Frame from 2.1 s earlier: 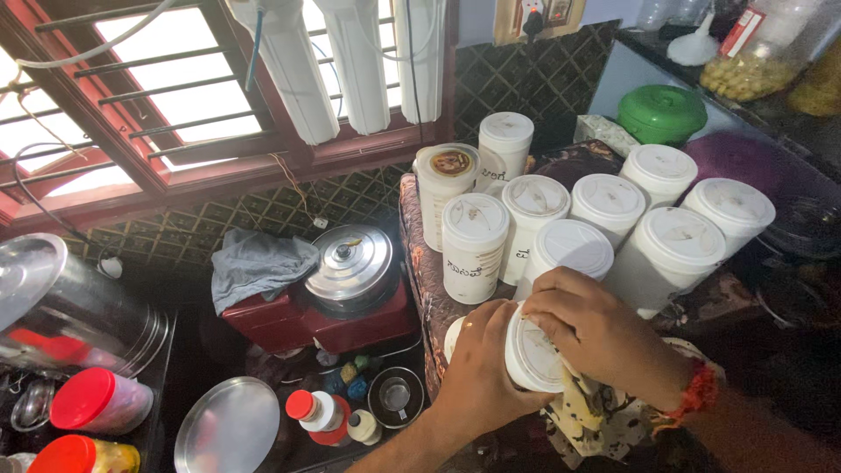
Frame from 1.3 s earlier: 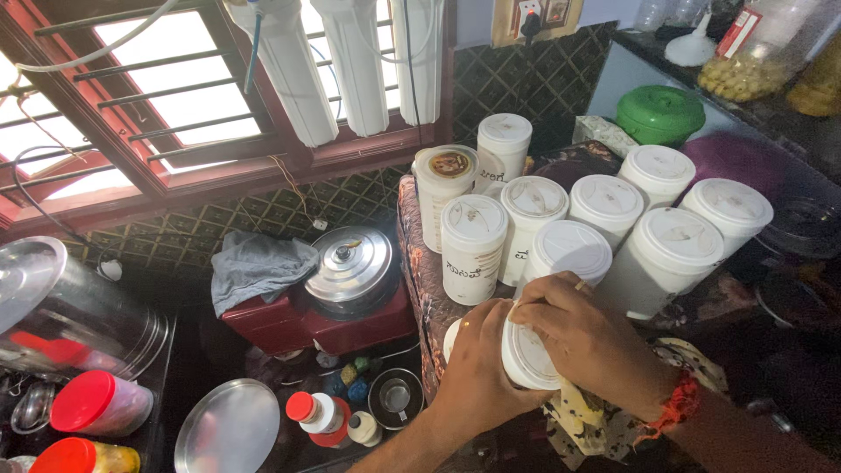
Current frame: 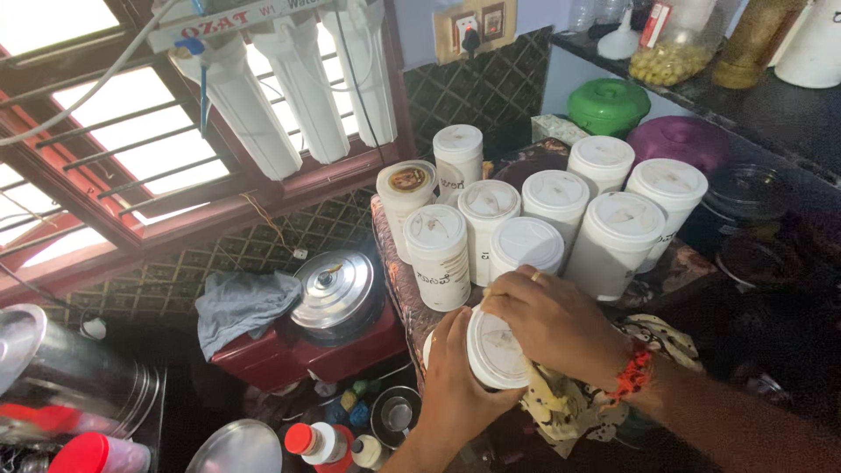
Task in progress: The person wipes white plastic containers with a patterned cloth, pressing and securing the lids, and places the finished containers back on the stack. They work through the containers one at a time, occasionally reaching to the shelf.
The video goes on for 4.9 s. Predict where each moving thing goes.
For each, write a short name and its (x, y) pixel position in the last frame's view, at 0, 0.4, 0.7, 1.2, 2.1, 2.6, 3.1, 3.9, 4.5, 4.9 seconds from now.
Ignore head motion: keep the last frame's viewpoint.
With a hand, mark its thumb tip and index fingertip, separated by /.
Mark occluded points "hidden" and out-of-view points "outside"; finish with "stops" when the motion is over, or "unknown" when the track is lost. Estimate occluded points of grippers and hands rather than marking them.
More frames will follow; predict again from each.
white plastic container with stained lid: (486, 347) (483, 352) (490, 352) (492, 351) (491, 357) (495, 363) (492, 355) (477, 346) stops
yellow and black patterned cloth: (591, 392) (598, 389) (596, 393) (590, 391) (594, 392) (592, 391) (591, 392) (581, 382) (595, 376) (596, 373)
left hand: (520, 387)/(461, 310) (519, 389)/(470, 311) (523, 399)/(473, 317) (520, 395)/(465, 318) (515, 405)/(472, 315) (518, 410)/(480, 321) (517, 398)/(469, 314) (502, 396)/(447, 308) (508, 391)/(456, 307) (514, 388)/(458, 307)
right hand: (504, 321)/(490, 305) (495, 335)/(482, 324) (506, 314)/(499, 308) (531, 318)/(518, 308) (505, 317)/(501, 313) (510, 315)/(508, 313) (516, 318)/(514, 315) (504, 314)/(498, 308) (485, 330)/(483, 313) (504, 325)/(504, 314)

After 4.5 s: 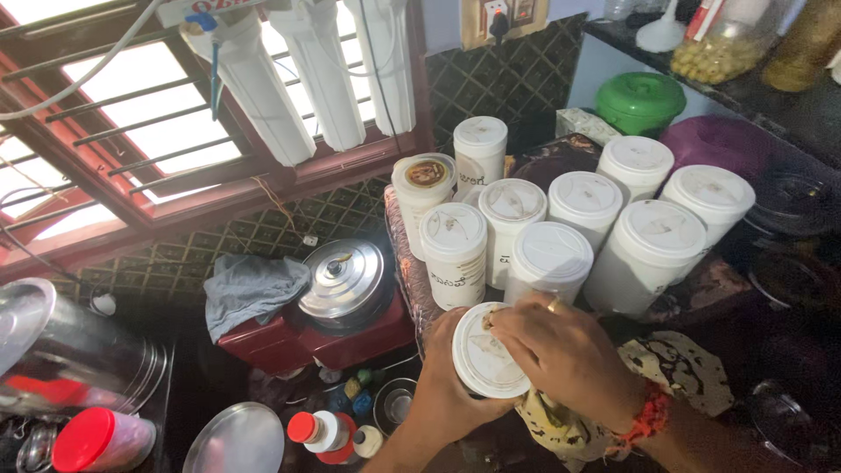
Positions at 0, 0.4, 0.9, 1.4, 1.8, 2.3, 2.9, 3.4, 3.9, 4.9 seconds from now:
white plastic container with stained lid: (489, 351) (493, 352) (490, 351) (493, 350) (500, 343) (484, 341) (483, 340) (477, 336) (488, 334) (500, 340)
yellow and black patterned cloth: (618, 394) (619, 391) (611, 403) (610, 405) (614, 406) (590, 398) (616, 386) (614, 381) (599, 397) (611, 398)
left hand: (520, 400)/(469, 310) (527, 397)/(471, 310) (523, 398)/(465, 310) (532, 397)/(475, 308) (529, 384)/(467, 306) (514, 376)/(451, 304) (513, 375)/(452, 305) (512, 371)/(451, 303) (514, 378)/(452, 300) (519, 388)/(475, 300)
right hand: (500, 338)/(500, 320) (520, 333)/(521, 321) (495, 340)/(494, 330) (502, 354)/(495, 340) (524, 326)/(525, 315) (562, 318)/(573, 328) (503, 374)/(500, 362) (476, 341)/(479, 333) (522, 344)/(525, 329) (537, 325)/(533, 310)

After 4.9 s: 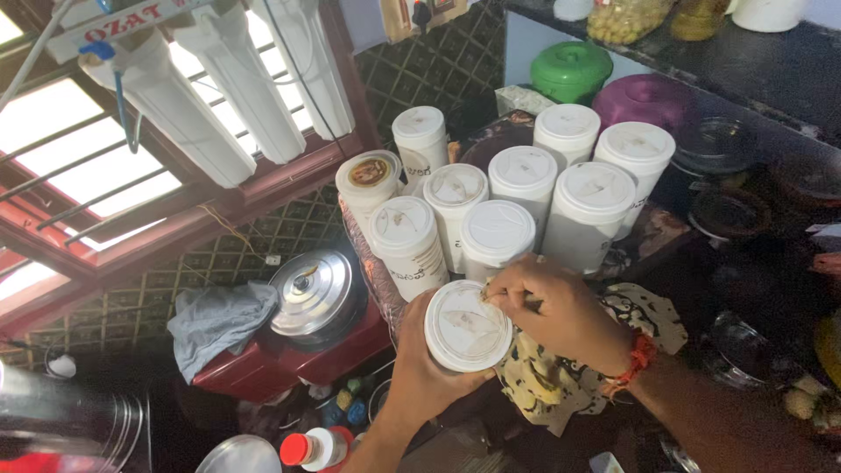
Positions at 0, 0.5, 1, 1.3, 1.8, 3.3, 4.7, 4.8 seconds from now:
white plastic container with stained lid: (468, 328) (473, 325) (436, 327) (421, 328) (404, 325) (450, 299) stops
yellow and black patterned cloth: (578, 368) (602, 357) (570, 357) (573, 354) (576, 350) (585, 311) outside outside
left hand: (494, 372)/(441, 293) (502, 365)/(450, 291) (466, 360)/(398, 296) (432, 353)/(370, 297) (413, 343)/(341, 305) (522, 336)/(519, 315) outside outside
right hand: (502, 308)/(496, 295) (466, 353)/(463, 344) (591, 282)/(598, 282) (554, 318)/(551, 315) (536, 383)/(538, 305) (626, 294)/(636, 270) outside outside

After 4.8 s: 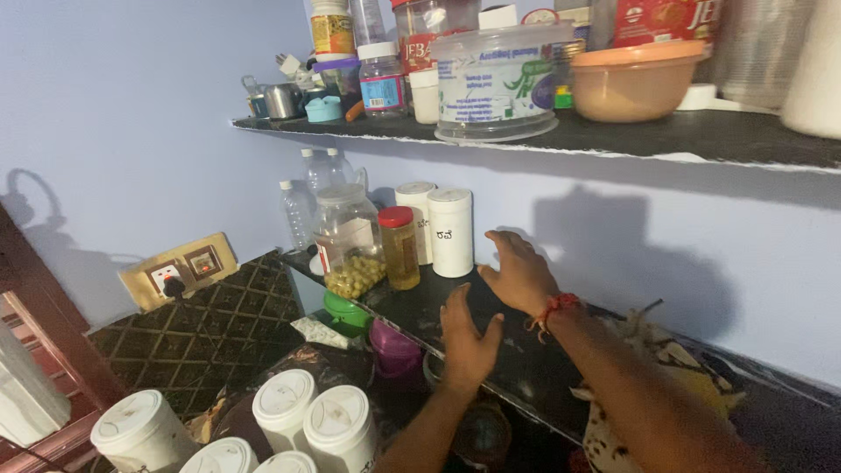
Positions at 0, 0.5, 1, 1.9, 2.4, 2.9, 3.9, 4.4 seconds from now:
yellow and black patterned cloth: (650, 388) (650, 388) (650, 388) (650, 388) (614, 416) outside outside outside
white plastic container with black lettering: (451, 234) (451, 234) (447, 228) (456, 371) outside outside outside outside
left hand: (499, 317)/(466, 284) (500, 310)/(463, 278) (497, 309)/(465, 275) (468, 413)/(406, 342) outside outside outside outside
right hand: (483, 270)/(492, 235) (438, 226)/(460, 186) (429, 216)/(463, 185) (452, 409)/(485, 308) (537, 467)/(575, 401) outside outside outside

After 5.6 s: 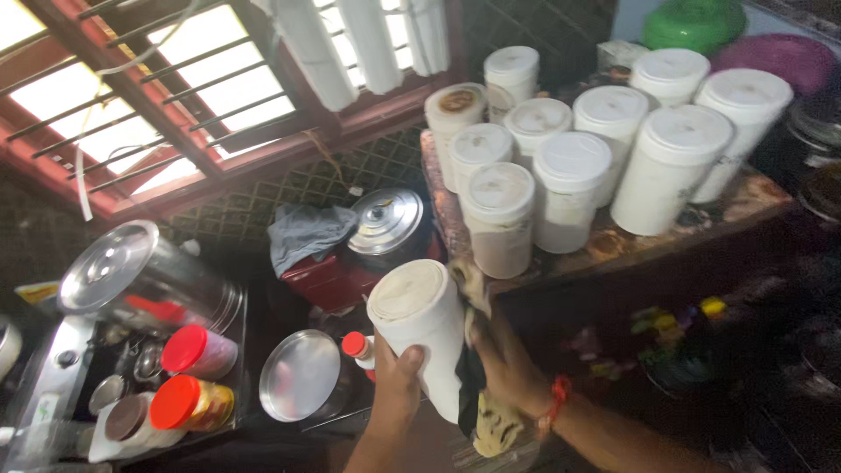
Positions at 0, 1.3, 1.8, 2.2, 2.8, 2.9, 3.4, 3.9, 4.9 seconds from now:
yellow and black patterned cloth: (484, 368) (512, 374) (517, 366) (525, 365) (535, 353) (532, 359) (543, 341) (520, 370) (496, 357)
white plastic container with black lettering: (424, 335) (440, 325) (456, 334) (484, 329) (472, 319) (468, 308) (498, 303) (488, 289) (448, 277)
left hand: (413, 350)/(408, 297) (435, 337)/(417, 286) (435, 343)/(436, 280) (463, 326)/(441, 283) (468, 330)/(454, 272) (459, 314)/(448, 261) (483, 293)/(469, 255) (487, 294)/(463, 238) (438, 281)/(423, 226)
right hand: (480, 331)/(484, 293) (509, 344)/(487, 322) (516, 326)/(499, 301) (524, 338)/(530, 308) (526, 305)/(524, 274) (531, 308)/(523, 279) (546, 294)/(553, 258) (536, 333)/(545, 292) (512, 310)/(519, 275)

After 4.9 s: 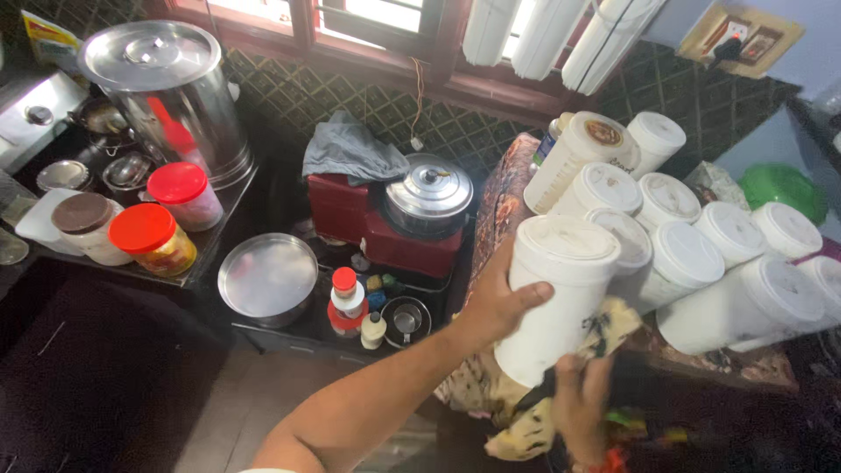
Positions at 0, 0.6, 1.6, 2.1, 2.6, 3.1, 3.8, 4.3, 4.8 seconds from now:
yellow and black patterned cloth: (539, 388) (576, 365) (605, 341) (586, 347) (622, 363) (544, 400) (562, 420) (567, 419) (558, 413)
white plastic container with black lettering: (555, 297) (572, 322) (563, 338) (538, 362) (556, 328) (547, 327) (539, 364) (541, 367) (541, 372)
left hand: (555, 298)/(548, 236) (572, 324)/(546, 266) (565, 321)/(550, 263) (578, 385)/(570, 283) (558, 382)/(545, 268) (560, 380)/(563, 276) (538, 419)/(579, 317) (539, 426)/(577, 314) (540, 431)/(580, 326)
right hand: (574, 356)/(583, 327) (645, 327)/(646, 294) (648, 325)/(645, 293) (583, 343)/(584, 311) (770, 314)/(735, 322) (585, 390)/(590, 361) (585, 395)/(575, 361) (581, 386)/(582, 344) (590, 381)/(582, 362)

